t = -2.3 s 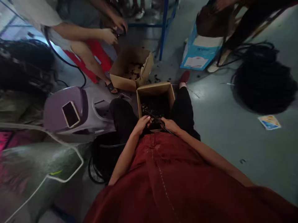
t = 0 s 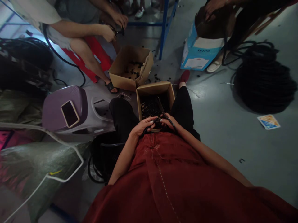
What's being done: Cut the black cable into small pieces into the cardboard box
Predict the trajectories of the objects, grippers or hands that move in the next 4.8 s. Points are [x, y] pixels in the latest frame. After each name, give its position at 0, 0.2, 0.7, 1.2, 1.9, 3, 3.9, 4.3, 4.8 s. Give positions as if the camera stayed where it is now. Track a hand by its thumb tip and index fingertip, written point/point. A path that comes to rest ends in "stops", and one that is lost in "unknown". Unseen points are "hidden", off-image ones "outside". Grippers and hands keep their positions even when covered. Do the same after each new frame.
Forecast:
black scissors: [163, 112] [164, 112] [162, 111] [171, 103] [166, 109] [161, 121] stops
long black cable: [153, 121] [154, 121] [153, 122] [157, 117] [150, 113] stops
left hand: [153, 122]/[157, 118] [154, 122]/[157, 120] [153, 119]/[157, 123] [158, 122]/[158, 116] [150, 115]/[151, 113] [151, 115]/[152, 112] [151, 115]/[153, 113] [151, 115]/[153, 113] [151, 113]/[151, 118]
right hand: [161, 120]/[161, 117] [160, 119]/[161, 115] [157, 120]/[159, 114] [165, 110]/[167, 105] [162, 115]/[163, 111] [159, 124]/[159, 119] [161, 124]/[160, 121] stops

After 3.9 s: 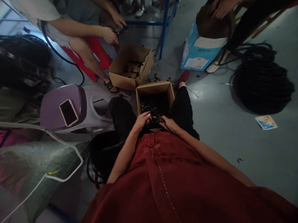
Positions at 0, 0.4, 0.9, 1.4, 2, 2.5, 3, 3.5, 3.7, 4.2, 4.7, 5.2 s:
left hand: [151, 115]/[152, 113] [151, 115]/[152, 113] [151, 113]/[151, 118] [153, 115]/[154, 117] [152, 115]/[151, 120] [153, 114]/[151, 120] [152, 114]/[152, 119] [153, 115]/[154, 116] [153, 115]/[155, 115] [153, 117]/[156, 114] stops

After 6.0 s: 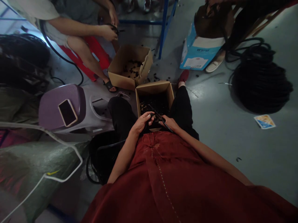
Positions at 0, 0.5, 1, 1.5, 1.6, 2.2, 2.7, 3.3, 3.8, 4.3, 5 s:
black scissors: [160, 116] [160, 117] [160, 117] [160, 117] [160, 117] [160, 118] [166, 111] [162, 109] [167, 105] [163, 115] [161, 121]
long black cable: [150, 116] [148, 117] [148, 117] [148, 118] [148, 118] [149, 117] [151, 117] [154, 118] [154, 115] [148, 111] [150, 113]
left hand: [151, 116]/[154, 114] [148, 112]/[154, 114] [149, 113]/[154, 115] [149, 114]/[152, 116] [149, 114]/[152, 116] [149, 113]/[153, 113] [153, 119]/[152, 110] [157, 122]/[157, 115] [153, 120]/[154, 115] [148, 113]/[149, 111] [150, 114]/[150, 111]
right hand: [160, 122]/[160, 118] [160, 122]/[160, 118] [160, 123]/[160, 118] [160, 123]/[160, 119] [160, 123]/[160, 119] [160, 123]/[160, 118] [161, 117]/[162, 113] [157, 117]/[158, 112] [161, 111]/[162, 107] [161, 122]/[162, 118] [158, 125]/[159, 120]

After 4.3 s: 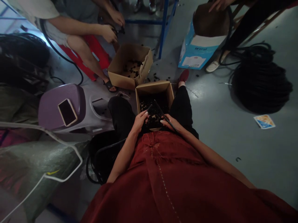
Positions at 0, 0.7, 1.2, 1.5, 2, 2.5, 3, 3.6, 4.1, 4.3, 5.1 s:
long black cable: [148, 110] [150, 113] [150, 114] [150, 114] [150, 114] [150, 114] [151, 114] [151, 115] [152, 115] [152, 115] [156, 117]
left hand: [148, 113]/[149, 111] [150, 114]/[150, 111] [150, 115]/[151, 112] [151, 115]/[151, 113] [151, 115]/[152, 113] [151, 115]/[152, 113] [150, 115]/[152, 113] [151, 115]/[153, 113] [150, 119]/[153, 114] [150, 119]/[154, 114] [155, 121]/[157, 117]
right hand: [161, 122]/[162, 118] [158, 125]/[159, 120] [158, 125]/[158, 119] [159, 124]/[159, 121] [159, 124]/[160, 122] [160, 124]/[160, 122] [160, 124]/[160, 122] [160, 122]/[161, 121] [161, 121]/[161, 120] [160, 121]/[161, 120] [161, 115]/[161, 116]

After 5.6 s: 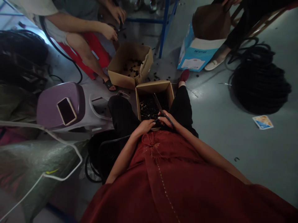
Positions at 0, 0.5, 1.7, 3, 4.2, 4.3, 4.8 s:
black scissors: [161, 110] [166, 107] [164, 117] [163, 118] [163, 118] [163, 118] [164, 115]
long black cable: [156, 121] [158, 118] [150, 110] [154, 113] stops
left hand: [155, 124]/[157, 124] [158, 123]/[160, 123] [150, 113]/[150, 107] [153, 115]/[154, 111] stops
right hand: [159, 118]/[159, 115] [163, 114]/[163, 111] [161, 122]/[162, 117] [161, 123]/[161, 119] [162, 123]/[162, 120] [162, 123]/[162, 120] [163, 120]/[163, 118]

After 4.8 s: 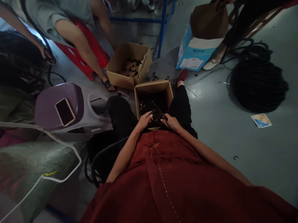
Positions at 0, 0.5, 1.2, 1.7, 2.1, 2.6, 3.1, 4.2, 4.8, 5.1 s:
black scissors: [163, 115] [165, 109] [164, 106] [170, 103] [173, 102] [172, 103] [169, 106] [163, 118] stops
long black cable: [153, 114] [155, 116] [155, 116] [156, 115] [158, 116] [159, 115] [157, 113] [151, 109] [152, 111] [153, 112]
left hand: [152, 115]/[153, 111] [152, 120]/[156, 115] [154, 119]/[156, 119] [152, 122]/[152, 123] [156, 123]/[157, 119] [158, 119]/[160, 117] [155, 117]/[156, 113] [150, 113]/[151, 108] [152, 114]/[152, 109] [153, 115]/[154, 110]
right hand: [162, 120]/[162, 118] [161, 114]/[162, 112] [160, 114]/[161, 109] [163, 110]/[165, 106] [167, 108]/[169, 104] [165, 109]/[168, 105] [164, 112]/[165, 107] [160, 123]/[161, 118] stops

